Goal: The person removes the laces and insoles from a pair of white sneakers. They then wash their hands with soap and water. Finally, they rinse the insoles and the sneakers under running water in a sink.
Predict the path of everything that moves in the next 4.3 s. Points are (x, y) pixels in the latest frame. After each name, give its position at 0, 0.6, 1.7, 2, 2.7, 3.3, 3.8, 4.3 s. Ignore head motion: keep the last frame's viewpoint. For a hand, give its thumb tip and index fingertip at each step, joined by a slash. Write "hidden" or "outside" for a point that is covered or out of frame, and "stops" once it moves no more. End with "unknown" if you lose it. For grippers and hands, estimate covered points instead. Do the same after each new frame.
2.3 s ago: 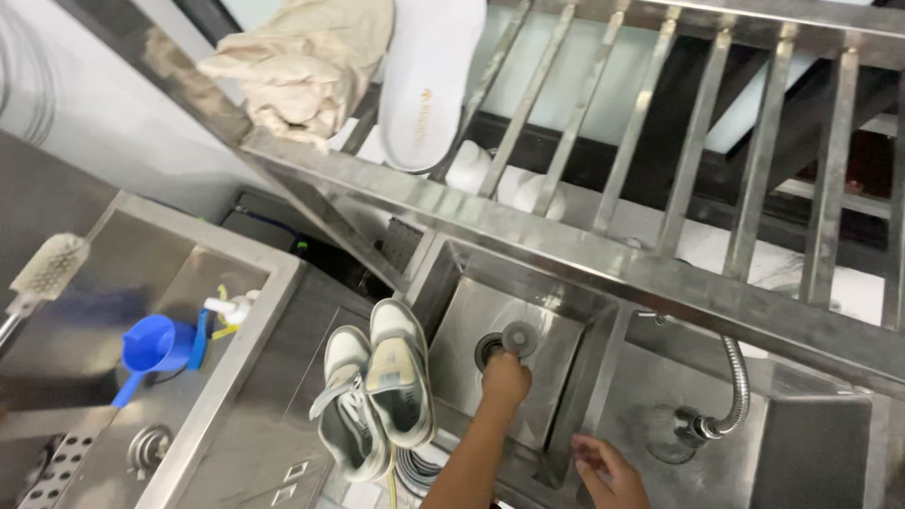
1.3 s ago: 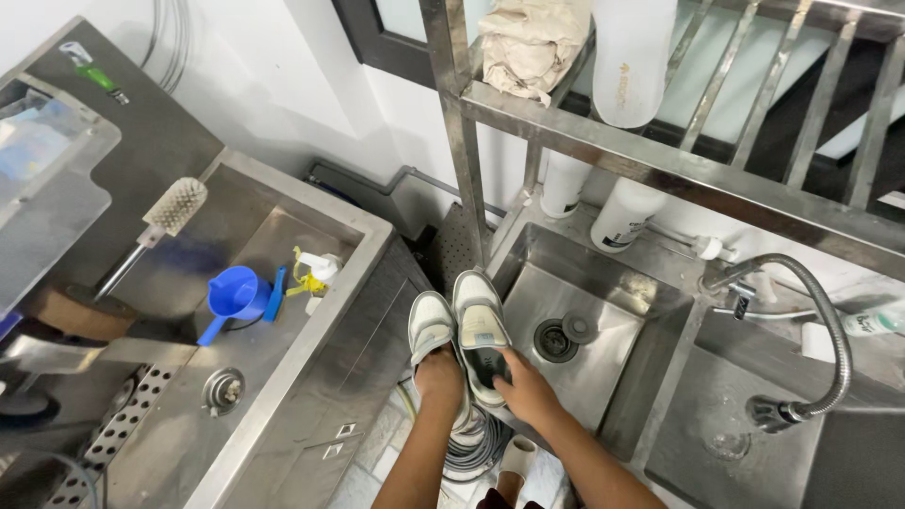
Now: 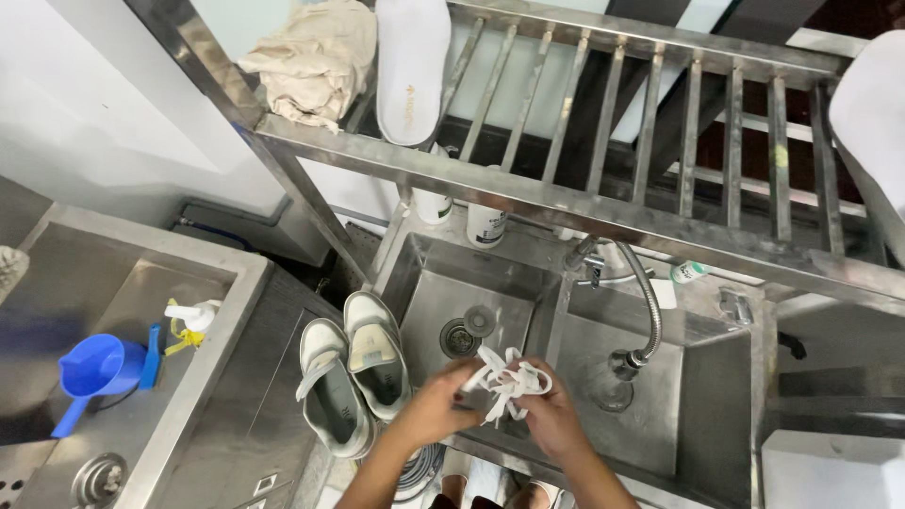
white and grey sneaker: (376, 353) (376, 353) (399, 362) (494, 434) (545, 430) (576, 433) (593, 437) (588, 435)
white and grey sneaker: (331, 389) (331, 389) (344, 366) (464, 375) (364, 353) (392, 353) stops
bunch of white shoelaces: (506, 382) (547, 366) (513, 366) stops
left hand: (473, 416)/(482, 375) (548, 421)/(549, 400) (383, 386)/(371, 382) (444, 432)/(458, 412) (375, 381)/(372, 377) (526, 426)/(530, 421) (532, 452)/(542, 404) (533, 428)/(537, 400)
right hand: (515, 400)/(514, 374) (575, 373)/(577, 345) (453, 396)/(465, 356) (537, 392)/(546, 376) (611, 423)/(620, 422) (536, 440)/(565, 398) (628, 431)/(614, 411) (623, 435)/(614, 420)

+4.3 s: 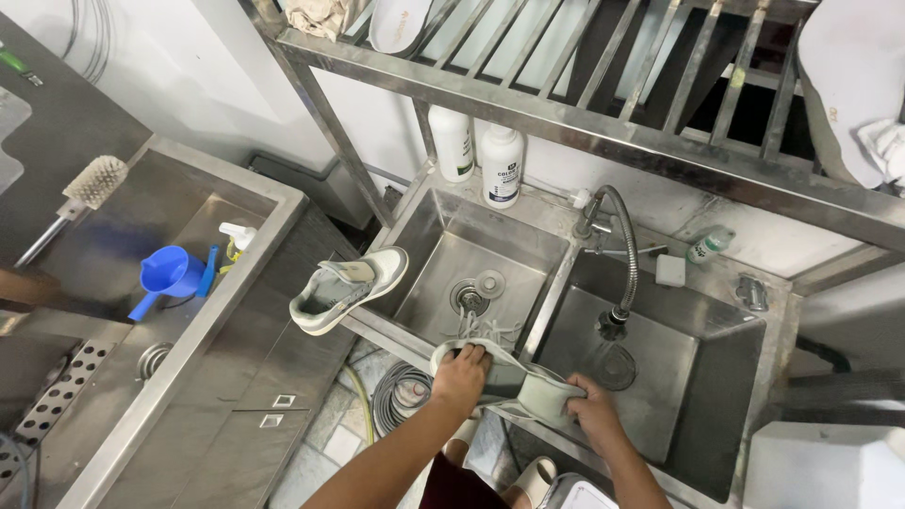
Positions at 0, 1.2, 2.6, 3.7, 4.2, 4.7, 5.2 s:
white and grey sneaker: (516, 387) (512, 382) (433, 355) stops
white and grey sneaker: (349, 290) (349, 290) (336, 300) (474, 290) (482, 296) (484, 302) (440, 294)
grey insole: hidden (485, 352) (428, 254) (427, 240) stops
left hand: (474, 384)/(483, 359) (494, 360)/(466, 365) (331, 329)/(329, 321) (432, 304)/(438, 274) (467, 311)/(468, 287) (445, 310)/(449, 288) (387, 293)/(384, 277)
right hand: (569, 407)/(562, 392) (559, 403)/(550, 386) (413, 317)/(439, 288) (505, 300)/(501, 295) (507, 304)/(507, 303) (504, 306)/(508, 302) (469, 302)/(475, 294)

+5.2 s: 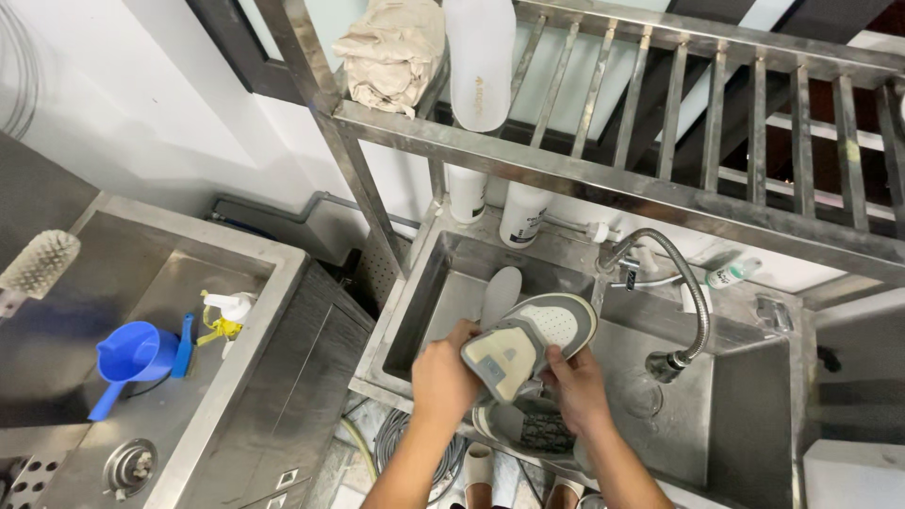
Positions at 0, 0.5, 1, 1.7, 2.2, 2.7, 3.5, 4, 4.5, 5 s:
white and grey sneaker: (526, 344) (607, 322) (579, 343) (548, 339) (557, 344) (568, 338) (559, 342) (553, 338) (571, 331) (590, 335)
grey insole: hidden (441, 347) (481, 337) stops
white heel pad: hidden hidden (528, 350) hidden hidden hidden hidden hidden hidden (501, 375)
left hand: (483, 353)/(478, 335) (420, 356)/(400, 355) (529, 397)/(506, 317) (482, 387)/(482, 365) (485, 358)/(490, 343) (507, 394)/(517, 371) (530, 367)/(543, 343) (528, 361)/(544, 335) (513, 363)/(518, 348) (461, 370)/(465, 371)
right hand: (554, 348)/(553, 336) (645, 332)/(640, 323) (651, 352)/(621, 340) (594, 327)/(583, 314) (603, 331)/(595, 319) (613, 320)/(587, 322) (603, 323)/(581, 326) (594, 320)/(577, 324) (617, 316)/(589, 316) (652, 335)/(616, 325)

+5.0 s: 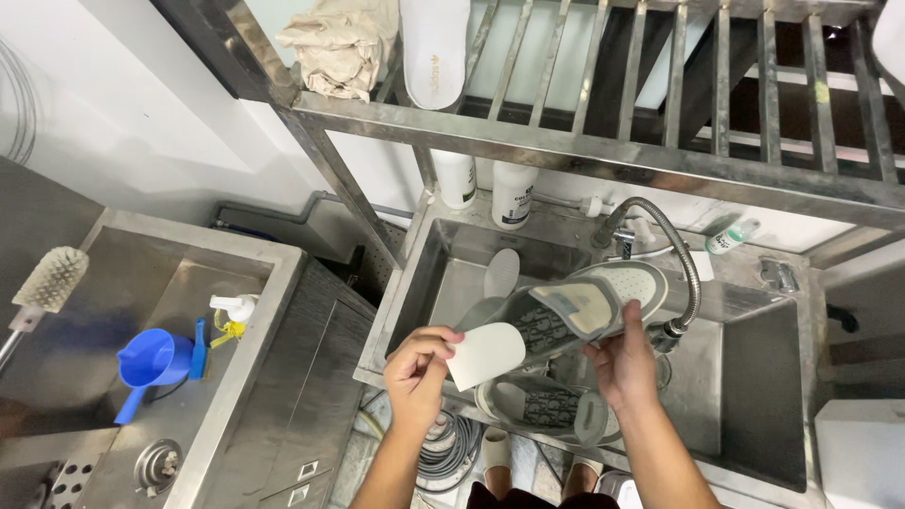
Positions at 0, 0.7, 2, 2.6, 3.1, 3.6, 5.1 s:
white and grey sneaker: (577, 311) (605, 355) (521, 360) (517, 363) (523, 359) (544, 351) (613, 346)
white heel pad: (485, 355) (491, 363) (445, 352) (432, 356) (431, 353) (454, 355) (406, 60)
left hand: (446, 352)/(449, 353) (445, 383)/(444, 378) (418, 353)/(411, 334) (415, 343)/(412, 334) (413, 362)/(414, 357) (427, 376)/(415, 371) (478, 293)/(479, 270)
right hand: (637, 305)/(603, 300) (679, 357)/(631, 333) (582, 355)/(551, 341) (579, 358)/(548, 345) (588, 355)/(550, 344) (610, 350)/(570, 337) (683, 353)/(650, 340)

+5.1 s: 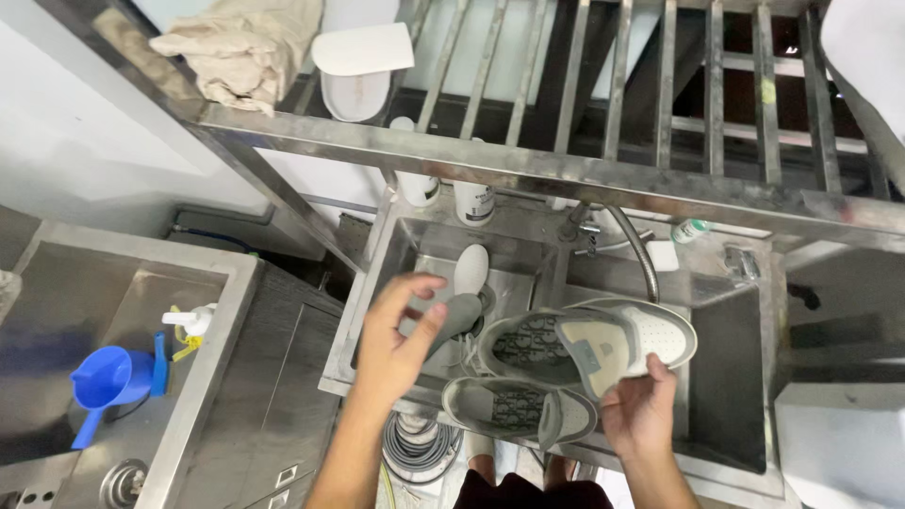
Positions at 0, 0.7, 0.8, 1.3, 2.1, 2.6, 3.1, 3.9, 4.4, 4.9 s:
white and grey sneaker: (519, 410) (526, 419) (526, 423) (507, 433) (496, 452) (498, 453) (495, 451) (496, 459) (497, 458) (527, 479)
white and grey sneaker: (587, 346) (459, 321) (466, 327) (444, 323) stops
white heel pad: (474, 404) (474, 404) (474, 404) hidden hidden hidden hidden hidden hidden (444, 404)
left hand: (440, 305)/(441, 280) (433, 331)/(419, 324) (442, 329)/(428, 324) (468, 432)/(449, 414) (454, 426)/(455, 420) (451, 418)/(448, 405) (467, 418)/(462, 417) (471, 412)/(458, 415) (474, 421)/(461, 418) (412, 431)/(417, 432)
right hand: (656, 353)/(624, 339) (597, 419)/(602, 407) (597, 421)/(603, 410) (544, 441)/(549, 418) (539, 428)/(533, 415) (481, 403)/(475, 387) (482, 407)/(472, 390) (480, 404)/(472, 387) (478, 406)/(470, 390) (499, 393)/(485, 366)

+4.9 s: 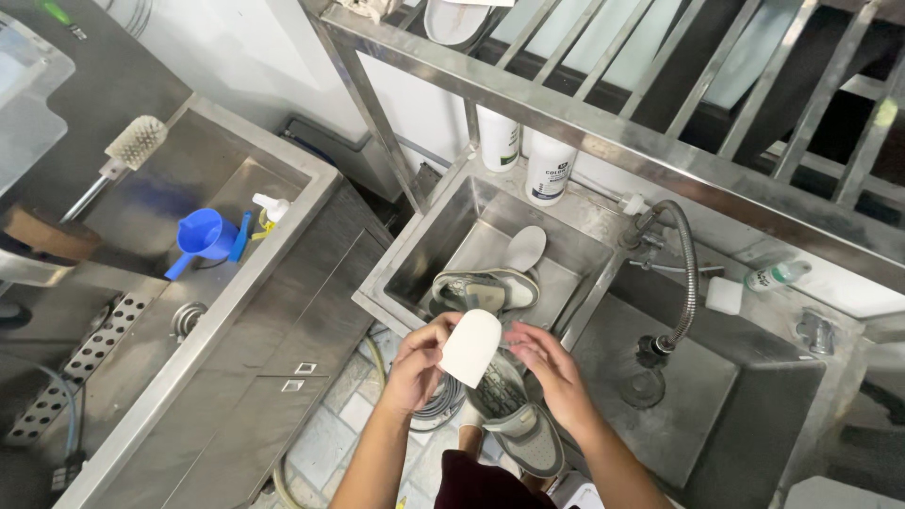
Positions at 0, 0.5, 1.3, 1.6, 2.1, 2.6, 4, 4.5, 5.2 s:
white and grey sneaker: (512, 413) (512, 413) (512, 413) (512, 413) (512, 413) (512, 413) (525, 335) (514, 294) (533, 355)
white heel pad: (470, 346) (551, 353) (532, 358) (537, 353) (546, 333) (443, 28) outside hidden hidden
left hand: (438, 353)/(441, 356) (503, 315)/(507, 304) (540, 340)/(542, 338) (537, 325)/(534, 321) (534, 319)/(538, 321) (420, 13)/(414, 33) (478, 323)/(483, 321) (473, 280)/(468, 272) (493, 325)/(487, 312)
right hand: (523, 352)/(516, 326) (584, 352)/(578, 349) (566, 347)/(570, 335) (590, 342)/(579, 344) (604, 341)/(593, 340) (577, 374)/(570, 378) (611, 424)/(617, 409) outside outside

